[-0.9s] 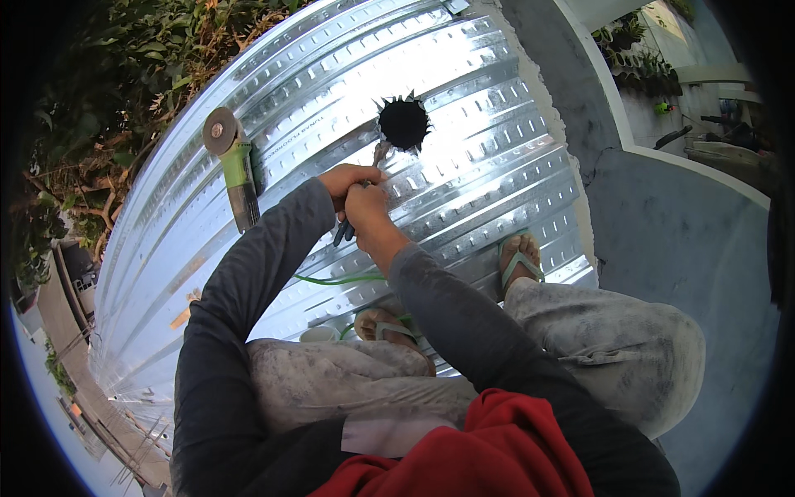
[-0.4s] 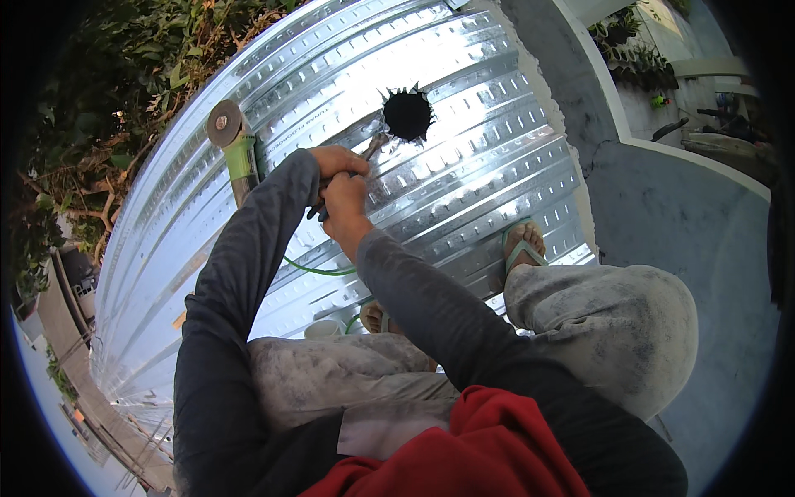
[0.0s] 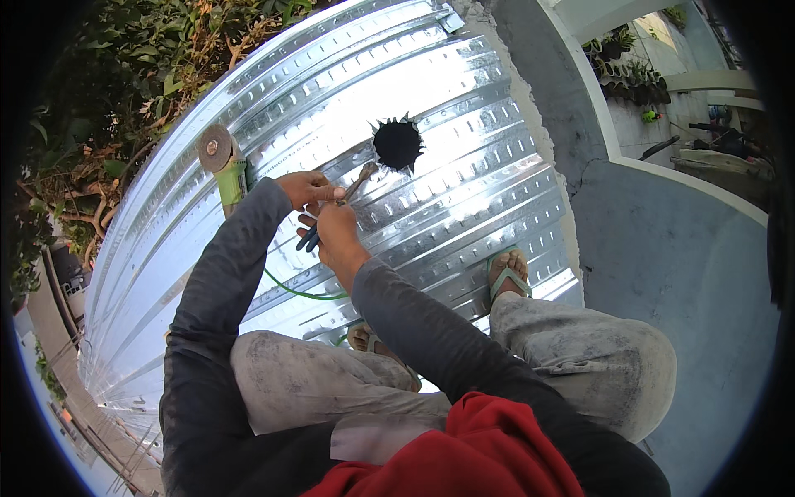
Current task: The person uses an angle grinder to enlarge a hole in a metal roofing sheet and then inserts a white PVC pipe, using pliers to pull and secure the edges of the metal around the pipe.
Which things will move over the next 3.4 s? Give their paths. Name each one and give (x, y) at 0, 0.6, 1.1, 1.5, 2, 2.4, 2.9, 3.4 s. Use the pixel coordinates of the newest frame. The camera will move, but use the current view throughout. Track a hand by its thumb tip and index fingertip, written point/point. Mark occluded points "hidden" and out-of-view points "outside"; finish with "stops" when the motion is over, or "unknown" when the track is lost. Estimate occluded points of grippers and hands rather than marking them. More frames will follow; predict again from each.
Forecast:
green angle grinder: (227, 178) (227, 178) (235, 173) (233, 174) (233, 170) (231, 170) (237, 167) (305, 252)
blue-handled pliers: (340, 203) (367, 243) (432, 161) (431, 165) (441, 158) (421, 179) (428, 178) (434, 260)
left hand: (341, 194)/(329, 196) (255, 198)/(226, 188) (261, 201)/(236, 192) (261, 198)/(234, 191) (258, 194)/(233, 189) (257, 195)/(232, 190) (261, 194)/(237, 188) (341, 268)/(331, 257)
right hand: (320, 204)/(316, 202) (359, 254)/(359, 252) (421, 182)/(424, 158) (439, 173)/(431, 155) (439, 174)/(433, 157) (433, 184)/(427, 168) (429, 209)/(429, 198) (467, 276)/(449, 243)

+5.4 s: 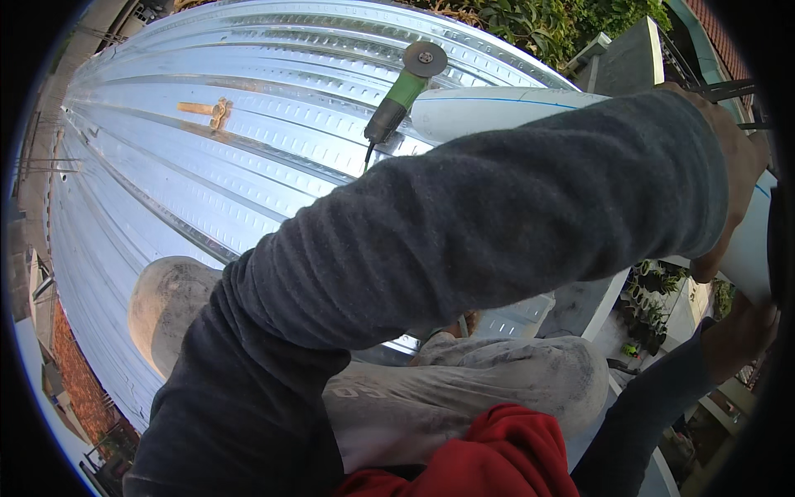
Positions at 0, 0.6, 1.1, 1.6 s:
white PVC pipe: (584, 109) (578, 242) (564, 215) (567, 139)
left hand: (696, 275)/(746, 173) (532, 184)/(546, 204) (499, 172)/(532, 180) (575, 189)/(577, 86)

